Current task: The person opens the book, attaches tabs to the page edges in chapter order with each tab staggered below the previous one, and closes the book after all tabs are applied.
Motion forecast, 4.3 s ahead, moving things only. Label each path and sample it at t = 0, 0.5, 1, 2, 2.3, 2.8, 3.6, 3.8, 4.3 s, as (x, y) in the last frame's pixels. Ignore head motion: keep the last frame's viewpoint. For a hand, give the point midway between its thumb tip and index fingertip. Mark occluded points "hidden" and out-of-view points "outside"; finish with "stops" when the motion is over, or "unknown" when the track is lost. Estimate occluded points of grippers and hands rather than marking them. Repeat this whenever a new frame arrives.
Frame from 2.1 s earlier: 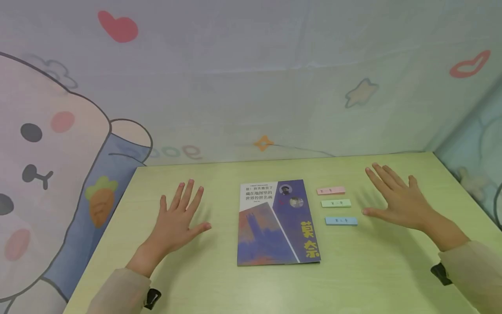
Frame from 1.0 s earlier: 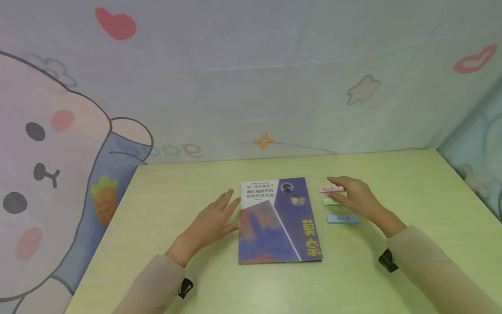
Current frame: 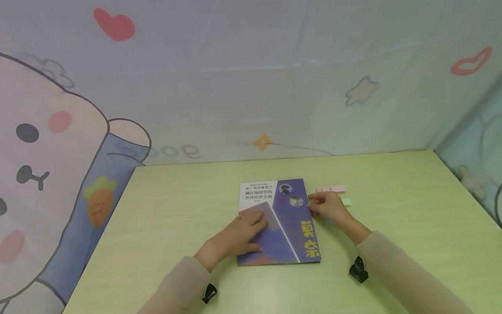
left hand: (263, 230) (263, 230) (264, 230) (264, 230) (264, 230) (279, 227) (291, 202) (290, 200) (280, 195)
right hand: (303, 199) (302, 200) (302, 199) (302, 197) (302, 199) (300, 194) (290, 185) (287, 183) (277, 180)

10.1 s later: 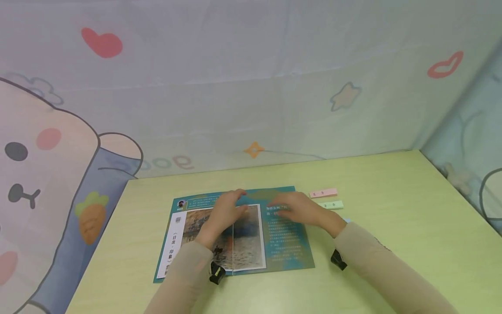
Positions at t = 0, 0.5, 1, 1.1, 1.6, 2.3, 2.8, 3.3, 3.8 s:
left hand: (247, 197) (261, 199) (275, 200) (277, 200) (285, 199) (300, 195) (306, 191) stops
right hand: (270, 206) (289, 200) (304, 196) (307, 195) (317, 192) (325, 187) (325, 188) (321, 190) (319, 193)

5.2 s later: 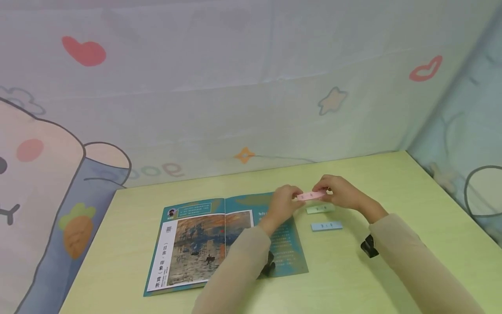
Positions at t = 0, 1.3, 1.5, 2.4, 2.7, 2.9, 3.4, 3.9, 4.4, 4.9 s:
pink sticky tab pad: (311, 195) (307, 210) (308, 215) (305, 233) (304, 233) (304, 233) (302, 232) (301, 232) stops
left hand: (300, 195) (296, 211) (296, 217) (293, 234) (292, 235) (292, 234) (292, 233) (290, 232) (289, 230) (287, 229)
right hand: (310, 194) (307, 211) (308, 216) (306, 231) stops

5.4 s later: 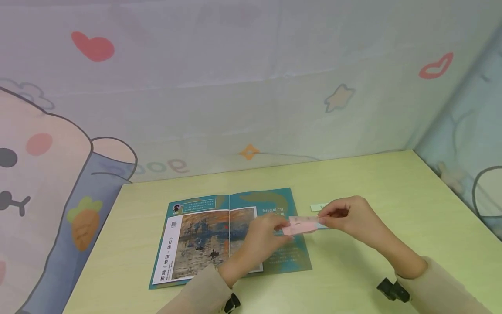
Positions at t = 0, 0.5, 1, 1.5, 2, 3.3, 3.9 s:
pink sticky tab pad: (301, 229) (323, 234) (342, 256) (338, 262) stops
single pink chapter tab: (305, 221) (315, 202) (315, 199) (313, 199) (311, 195) (301, 194) (302, 195)
left hand: (288, 229) (310, 232) (326, 250) (320, 260) (309, 241) (285, 201) unknown
right hand: (313, 216) (322, 201) (322, 199) (320, 198) (315, 192) (304, 188) (302, 189)

